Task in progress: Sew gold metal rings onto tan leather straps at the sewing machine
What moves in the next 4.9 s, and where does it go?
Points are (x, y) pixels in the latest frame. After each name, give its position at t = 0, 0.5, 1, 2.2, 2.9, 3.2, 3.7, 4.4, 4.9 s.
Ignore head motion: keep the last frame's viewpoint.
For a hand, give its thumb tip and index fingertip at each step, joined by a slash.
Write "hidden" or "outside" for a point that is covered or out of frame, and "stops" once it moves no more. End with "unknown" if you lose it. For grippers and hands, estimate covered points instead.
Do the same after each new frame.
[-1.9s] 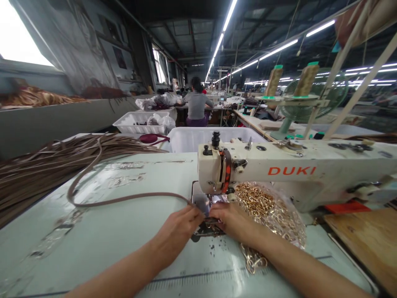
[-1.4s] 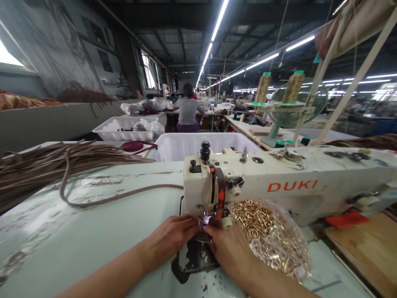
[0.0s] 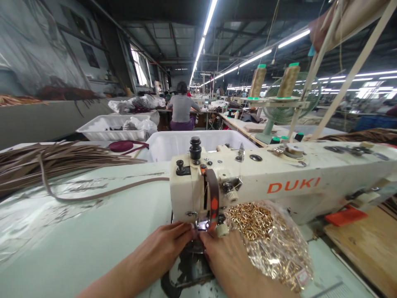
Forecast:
tan leather strap: (84, 199) (79, 201) (79, 202) (82, 192) (85, 189) (85, 188) (80, 193) (81, 194) outside
gold metal clasp: (194, 242) (196, 250) (196, 245) hidden (197, 227) (197, 227) (198, 225) (198, 225) hidden
left hand: (190, 239)/(198, 237) (188, 240)/(200, 234) (189, 238)/(199, 231) (185, 234)/(195, 225) (186, 232)/(192, 232) (186, 230)/(194, 227) (192, 228)/(201, 222) (192, 229)/(198, 224) (188, 289)/(198, 276)
right hand: (213, 243)/(203, 242) (226, 235)/(218, 239) (224, 233)/(215, 235) (214, 248)/(201, 240) unknown

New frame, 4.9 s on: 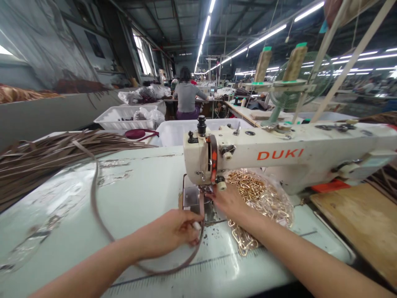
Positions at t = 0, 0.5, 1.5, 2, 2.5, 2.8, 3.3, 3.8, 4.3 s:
tan leather strap: (113, 240) (190, 276) (209, 230) (207, 221) (205, 211) (211, 244) stops
small thread snips: hidden hidden hidden hidden hidden (226, 230) (216, 217) (267, 287) (264, 263)
left hand: (197, 224)/(204, 220) (194, 197)/(194, 203) (213, 251)/(208, 208) unknown
right hand: (210, 194)/(210, 186) (211, 200)/(207, 195) (222, 206)/(207, 203) unknown

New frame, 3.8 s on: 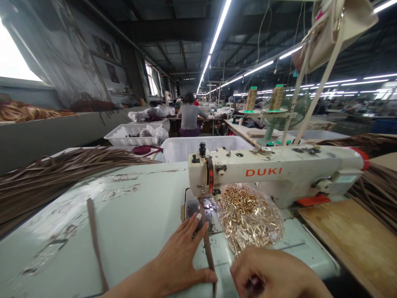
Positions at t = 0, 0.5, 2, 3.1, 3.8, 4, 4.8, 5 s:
small thread snips: (253, 284) (253, 266) hidden (225, 249) stops
right hand: outside (235, 268)/(236, 268) (231, 196)/(225, 188) (233, 254)/(220, 250) (233, 254)/(218, 246) stops

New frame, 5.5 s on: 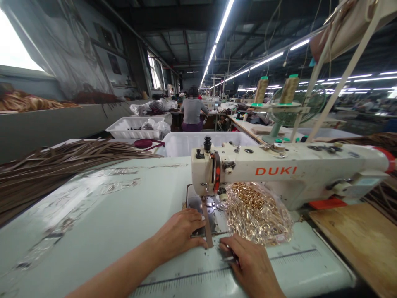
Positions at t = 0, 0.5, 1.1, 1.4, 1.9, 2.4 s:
tan leather strap: (207, 223) (204, 207) (203, 202) (203, 202) (182, 177) (172, 186)
left hand: (211, 249)/(210, 227) (206, 216)/(206, 209) (203, 205)/(208, 200) (203, 204)/(208, 201) (197, 205)/(203, 203) (191, 211)/(201, 200)
right hand: (231, 251)/(221, 247) (240, 259)/(222, 249) (241, 261)/(225, 252) (241, 260)/(225, 253) (237, 255)/(225, 252) (236, 253)/(224, 251)

